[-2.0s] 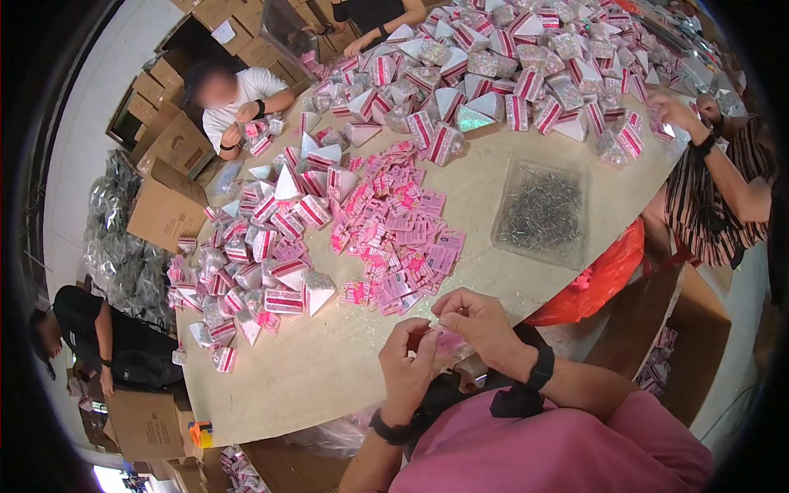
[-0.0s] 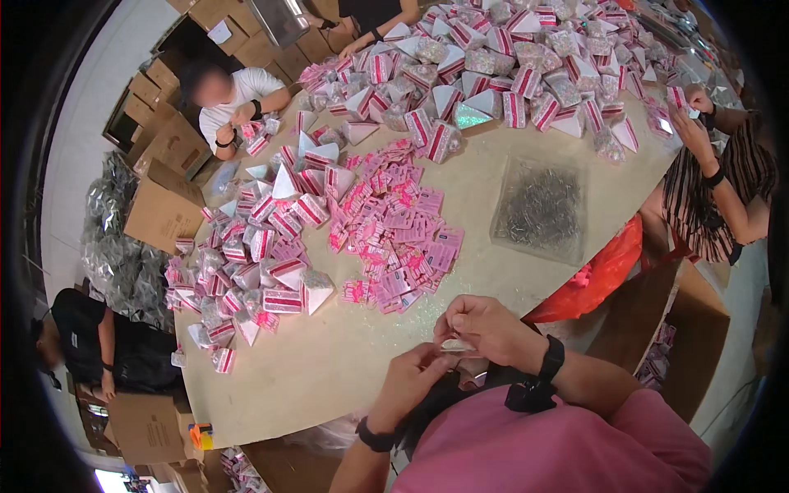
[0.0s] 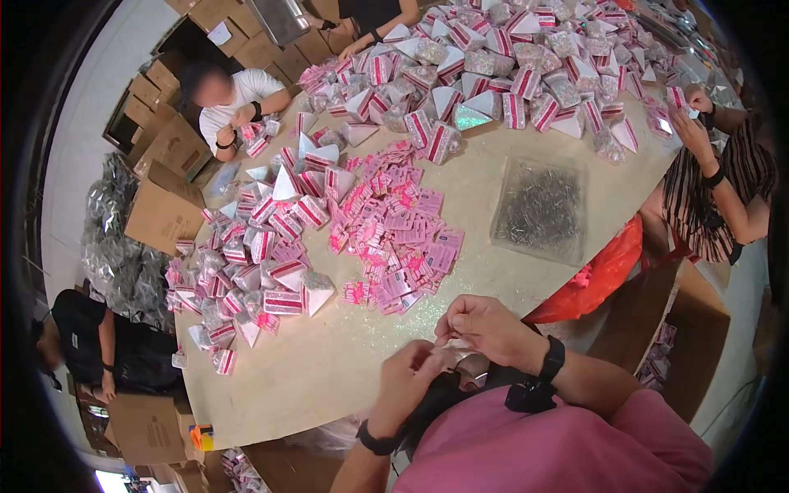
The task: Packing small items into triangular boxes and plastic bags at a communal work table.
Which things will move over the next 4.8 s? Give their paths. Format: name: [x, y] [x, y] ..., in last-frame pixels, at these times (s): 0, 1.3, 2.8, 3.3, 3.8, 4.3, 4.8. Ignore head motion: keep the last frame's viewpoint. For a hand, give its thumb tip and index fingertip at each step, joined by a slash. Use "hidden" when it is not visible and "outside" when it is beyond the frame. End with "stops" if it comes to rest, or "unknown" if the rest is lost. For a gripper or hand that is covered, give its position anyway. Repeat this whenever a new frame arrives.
glittery cake-slice ornament: [444, 143] [444, 143] [440, 160] [369, 317] [370, 329] [374, 329] [378, 327]
pink paper tag: [454, 346] hidden [510, 333] [494, 332] hidden hidden hidden
left hand: [445, 357]/[438, 351] [435, 331]/[431, 338] [456, 186]/[423, 158] [399, 329]/[360, 305] [408, 345]/[352, 316] [416, 344]/[359, 317] [417, 343]/[359, 317]
right hand: [451, 319]/[447, 323] [439, 337]/[442, 338] [493, 301]/[486, 304] [467, 304]/[460, 306] [422, 341]/[411, 334] [427, 337]/[419, 334] [433, 334]/[425, 330]

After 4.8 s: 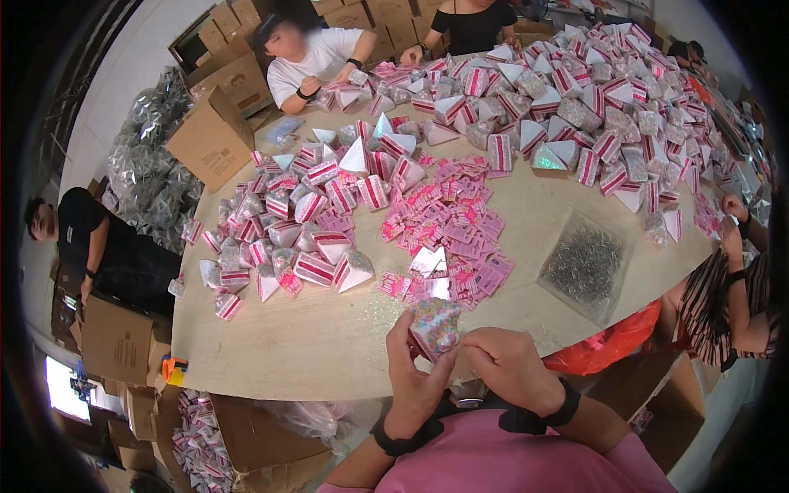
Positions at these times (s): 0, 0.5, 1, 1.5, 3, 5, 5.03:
glittery cake-slice ornament: [434, 328] [436, 326] [438, 334] [422, 349] [428, 330] hidden hidden
left hand: [450, 353]/[405, 311] [452, 352]/[416, 314] [465, 342]/[442, 305] [455, 355]/[425, 316] [420, 349]/[406, 321] [455, 351]/[456, 331] [455, 348]/[455, 329]
right hand: [475, 349]/[467, 343] [478, 343]/[470, 337] [486, 336]/[484, 322] [466, 342]/[470, 340] [434, 350]/[429, 343] [546, 303]/[547, 305] [541, 303]/[543, 306]

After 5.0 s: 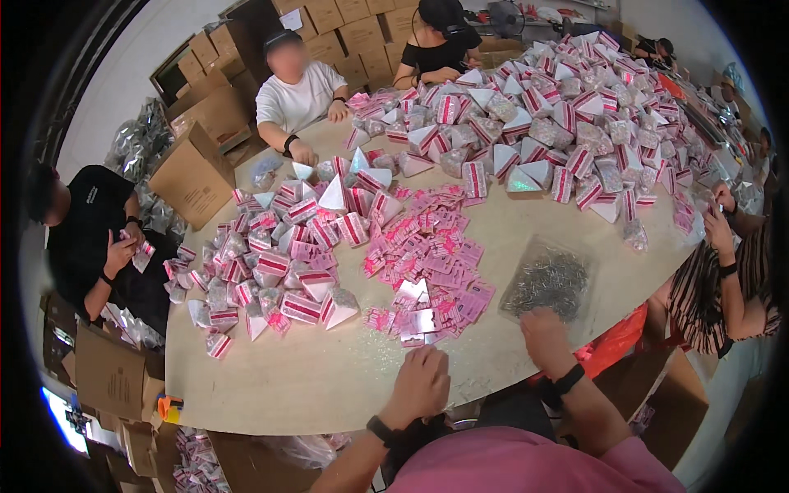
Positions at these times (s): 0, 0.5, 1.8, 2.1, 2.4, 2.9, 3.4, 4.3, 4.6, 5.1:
pink paper tag: hidden hidden [432, 290] [401, 334] [410, 362] [427, 366] [420, 378] [429, 382] [425, 384] [434, 384]
left hand: [445, 374]/[443, 357] [470, 266]/[460, 255] [417, 271]/[418, 266] [396, 308]/[398, 308] [396, 355]/[405, 344] [420, 367]/[420, 346] [421, 364]/[419, 350] [423, 368]/[424, 360] [421, 366]/[423, 358] [426, 369]/[430, 361]
right hand: [526, 324]/[528, 327] [534, 315]/[535, 315] [495, 317]/[495, 306] [481, 293]/[478, 292] [476, 275]/[474, 274] [548, 289]/[544, 285] [557, 270]/[558, 266] [558, 265]/[558, 261] [561, 268]/[559, 263] [567, 265]/[568, 260]

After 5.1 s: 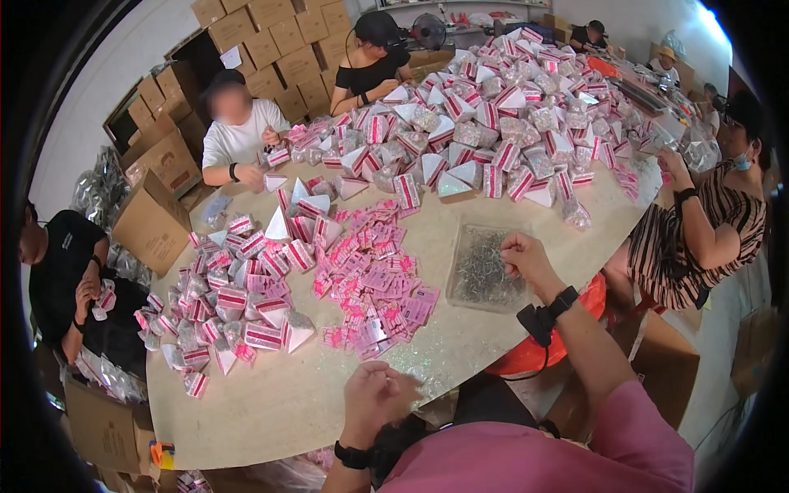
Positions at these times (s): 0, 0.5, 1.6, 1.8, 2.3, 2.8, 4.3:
pink paper tag: [392, 387] [388, 367] [383, 368] [377, 368] [388, 370] [422, 403] hidden
small metal pin: [499, 251] [424, 306] [380, 348] [376, 347] [377, 342] hidden hidden
left hand: [382, 374]/[384, 366] [387, 376]/[382, 355] [380, 384]/[374, 355] [369, 387]/[361, 359] [358, 362]/[362, 368] [377, 379]/[377, 348] [392, 364]/[395, 377]
right hand: [502, 254]/[502, 249] [428, 312]/[426, 305] [386, 349]/[384, 345] [384, 346]/[381, 341] [382, 341]/[378, 335] [378, 372]/[382, 385] [414, 371]/[418, 362]

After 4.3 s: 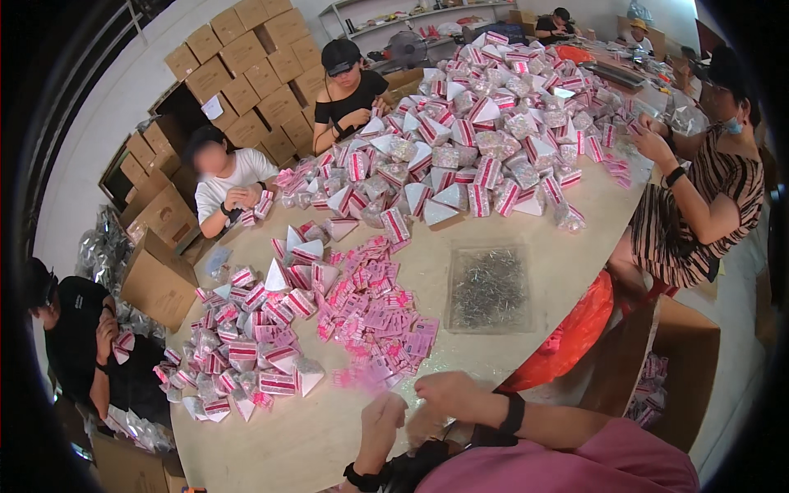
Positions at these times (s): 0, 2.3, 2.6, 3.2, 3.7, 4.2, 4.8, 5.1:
glittery cake-slice ornament: [396, 226] [368, 374] [360, 382] [361, 385] stops
left hand: [398, 400]/[403, 411] [398, 389]/[350, 365] [394, 396]/[342, 372] [396, 396]/[341, 376] stops
right hand: [420, 403]/[424, 394] [413, 386]/[401, 374] [400, 398]/[392, 389] [401, 397]/[393, 391] [405, 395]/[396, 391] [407, 394]/[400, 389] stops

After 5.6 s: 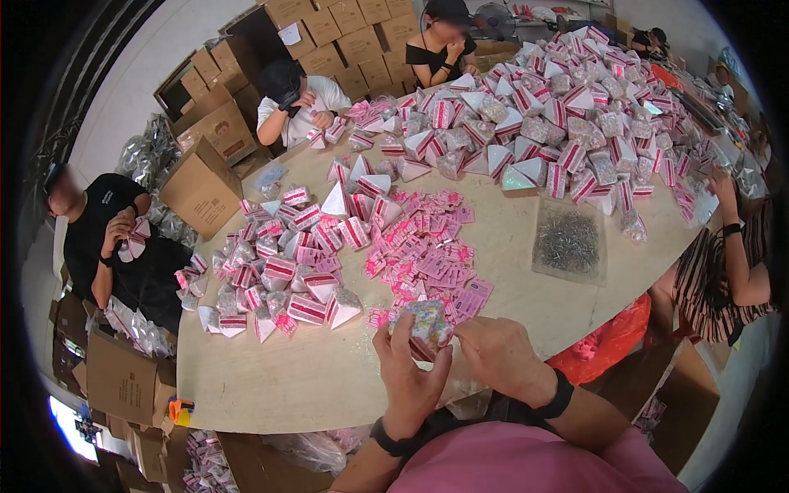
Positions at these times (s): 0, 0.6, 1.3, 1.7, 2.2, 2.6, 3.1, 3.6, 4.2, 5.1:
glittery cake-slice ornament: [427, 329] [432, 333] [434, 334] [436, 332] [436, 335] [438, 340] [437, 343] [314, 294] hidden hidden
left hand: [441, 349]/[406, 314] [442, 349]/[413, 311] [445, 348]/[420, 310] [448, 348]/[424, 310] [449, 349]/[423, 311] [452, 354]/[425, 317] [450, 357]/[422, 320] [325, 304]/[304, 295] [437, 325]/[407, 299] [443, 247]/[425, 234]
right hand: [467, 342]/[460, 336] [467, 334]/[461, 332] [465, 338]/[462, 335] [465, 335]/[464, 339] [466, 335]/[468, 328] [460, 342]/[460, 338] [456, 344]/[461, 343] [484, 335]/[483, 336] [568, 263]/[568, 254] [568, 246]/[574, 251]

